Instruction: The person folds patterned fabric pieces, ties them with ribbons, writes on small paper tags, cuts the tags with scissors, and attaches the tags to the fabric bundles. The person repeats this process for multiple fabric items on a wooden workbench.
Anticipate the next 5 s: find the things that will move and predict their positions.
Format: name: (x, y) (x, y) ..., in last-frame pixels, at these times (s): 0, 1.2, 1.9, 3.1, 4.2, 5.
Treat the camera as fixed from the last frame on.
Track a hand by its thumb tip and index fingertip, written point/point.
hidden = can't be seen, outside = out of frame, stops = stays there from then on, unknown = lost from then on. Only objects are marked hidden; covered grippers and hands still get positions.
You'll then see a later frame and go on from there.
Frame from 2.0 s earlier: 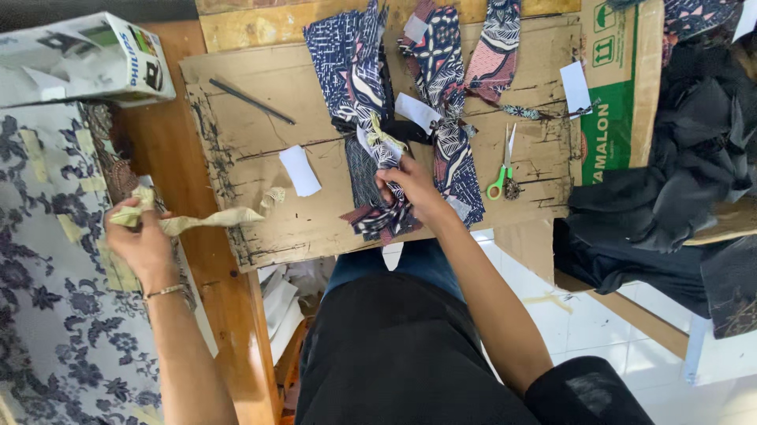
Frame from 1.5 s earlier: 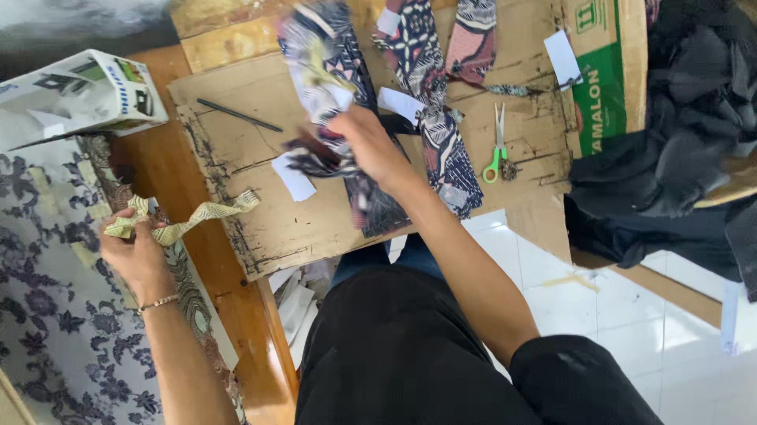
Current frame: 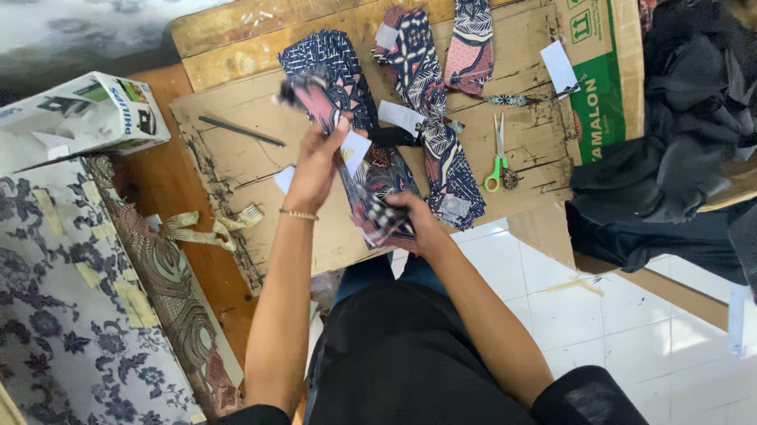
patterned fabric bundle with yellow tie and tag: (343, 159) (357, 141) stops
green-handled scissors: (498, 159) (498, 159) (499, 152) (492, 142) (502, 147) hidden
stack of white paper slips: (285, 179) (285, 179) (285, 179) (285, 179) (292, 172) (371, 123)
small pink and navy fabric stack: (471, 45) (471, 45) (471, 45) (471, 45) (471, 45) outside
left hand: (344, 127)/(351, 119) (349, 78)/(323, 61) (378, 144)/(342, 141) (291, 199)/(266, 198) (304, 178)/(274, 170) (494, 70)/(474, 45)
right hand: (391, 199)/(364, 207) (406, 233)/(401, 239) (503, 169)/(511, 149) (492, 162)/(501, 151) (510, 165)/(517, 144) (456, 19)/outside

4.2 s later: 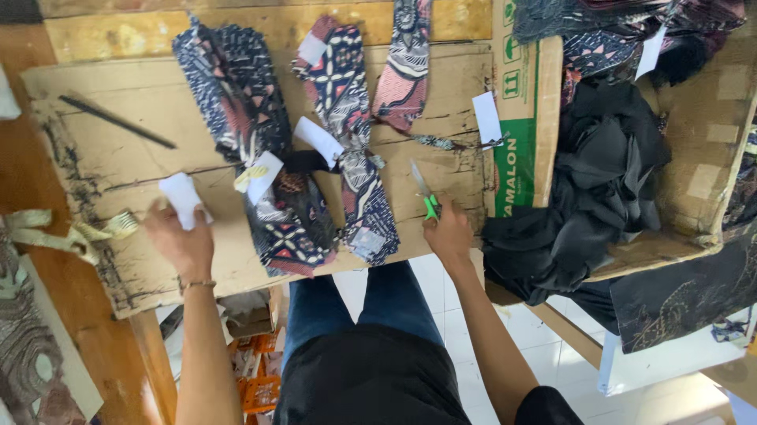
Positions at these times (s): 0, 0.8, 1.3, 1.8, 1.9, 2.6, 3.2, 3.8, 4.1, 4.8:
green-handled scissors: (427, 196) hidden hidden (440, 219) stops
stack of white paper slips: (183, 198) (272, 167) (272, 167) (272, 167) (272, 167) (272, 167) hidden hidden hidden hidden
small pink and navy fabric stack: (405, 61) (392, 17) (451, 120) (444, 131) (441, 133) (443, 134) (442, 157) (435, 179) (428, 175) (438, 167)
dark fabric tie with white tag: (466, 142) (466, 142) (466, 142) (472, 148) (474, 151) (498, 194) (469, 163) (453, 152) (447, 160) (448, 174)
left hand: (199, 207)/(158, 195) (421, 124)/(403, 96) (421, 138)/(416, 130) (428, 131)/(421, 141) (428, 131)/(422, 147) (431, 145)/(442, 148) (457, 153)/(468, 154) (450, 164)/(461, 178) (454, 154)/(470, 156) (453, 159)/(462, 165)
right hand: (431, 219)/(439, 199) (392, 61)/(410, 42) (444, 144)/(459, 114) (473, 152)/(476, 145) (471, 153)/(474, 144) (476, 172)/(480, 163) (460, 158)/(449, 145) (453, 127)/(442, 129) (463, 138)/(444, 111) (463, 164)/(427, 125)

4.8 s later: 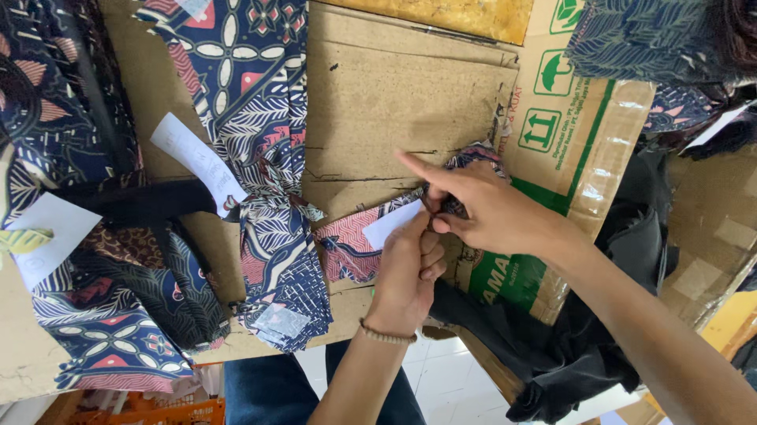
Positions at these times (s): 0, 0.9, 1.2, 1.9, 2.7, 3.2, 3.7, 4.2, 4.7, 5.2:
small pink and navy fabric stack: (396, 216) (417, 217) (372, 242) (428, 240) (420, 229) (456, 208) (458, 210) (440, 223) (403, 157) outside
dark fabric tie with white tag: (408, 217) (434, 197) (440, 192) (421, 234) (435, 232) (413, 226) (406, 228) (418, 242) (462, 215) (475, 105)
left hand: (423, 210)/(435, 226) (427, 233)/(422, 234) (452, 233)/(438, 235) (393, 217)/(403, 236) (425, 230)/(426, 228) (413, 228)/(408, 192) (421, 228)/(408, 192) (414, 239)/(427, 203) (441, 216)/(453, 199) (444, 55)/(428, 16)
right hand: (438, 227)/(394, 151) (452, 156)/(464, 135) (445, 176)/(434, 125) (447, 214)/(423, 184) (415, 188)/(413, 153) (448, 218)/(410, 154) (433, 232)/(394, 146) (445, 238)/(413, 185) (508, 187)/(480, 152) (426, 72)/outside

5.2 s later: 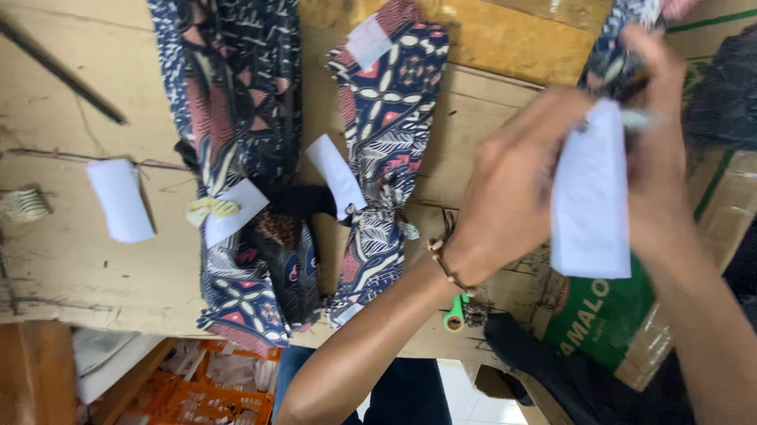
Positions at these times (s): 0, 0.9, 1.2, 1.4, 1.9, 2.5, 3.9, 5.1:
dark fabric tie with white tag: (594, 171) (552, 63) stops
dark fabric tie with white tag: (350, 198) (352, 188) (356, 187) (352, 185) (358, 223) (358, 201) (362, 194) (378, 188)
left hand: (591, 137)/(580, 106) (354, 243)/(328, 217) (359, 226)/(336, 209) (363, 226)/(337, 207) (371, 222)/(346, 219) (372, 217)/(370, 206) (365, 198)/(330, 182) (379, 207)/(375, 211)
right hand: (560, 143)/(622, 48) (391, 212)/(397, 184) (391, 219)/(400, 211) (394, 228)/(397, 230) (361, 386)/(350, 375) (393, 232)/(400, 209) (416, 211)/(417, 208) (398, 209)/(426, 172)

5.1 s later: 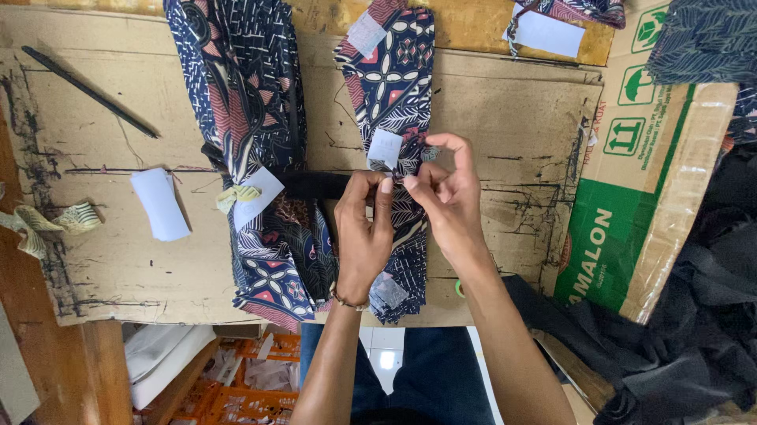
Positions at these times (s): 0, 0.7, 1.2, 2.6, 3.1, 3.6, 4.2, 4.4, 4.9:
dark fabric tie with white tag: (386, 163) (382, 169) (405, 167) (500, 169) (498, 163) (454, 145) stops
black pen: (91, 92) (91, 92) (91, 92) (91, 92) (91, 92) (91, 92) (80, 84) (118, 160) (148, 247)
left hand: (388, 178)/(385, 183) (393, 187)/(388, 179) (380, 174)/(377, 170) (330, 162)/(344, 176) (417, 162)/(398, 108) (205, 230)/(201, 212) (123, 204)/(100, 168) (135, 200)/(118, 160) (145, 224)/(132, 174)
right hand: (405, 178)/(426, 143) (411, 200)/(377, 133) (418, 161)/(407, 154) (566, 148)/(518, 134) (581, 154)/(550, 128) (398, 206)/(421, 195) (104, 116)/(109, 108) (108, 183)/(101, 171) (136, 217)/(136, 211)

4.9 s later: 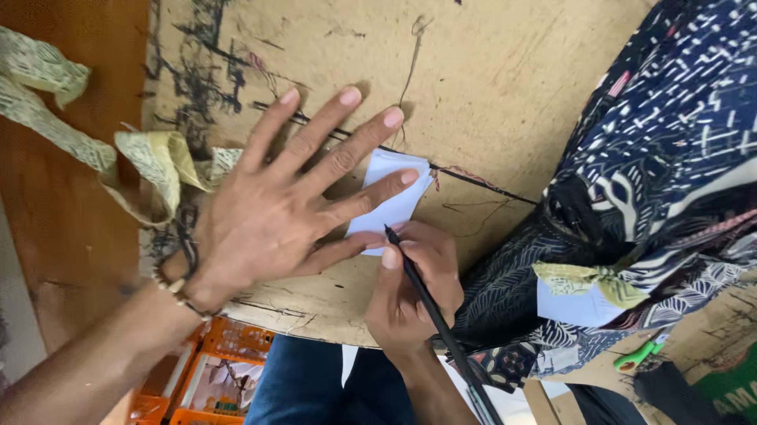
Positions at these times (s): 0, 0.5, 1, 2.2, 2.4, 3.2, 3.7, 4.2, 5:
black pen: (440, 325) (427, 316) (431, 311) (424, 312) (427, 308) (441, 309) (443, 308) (440, 311) (435, 313)

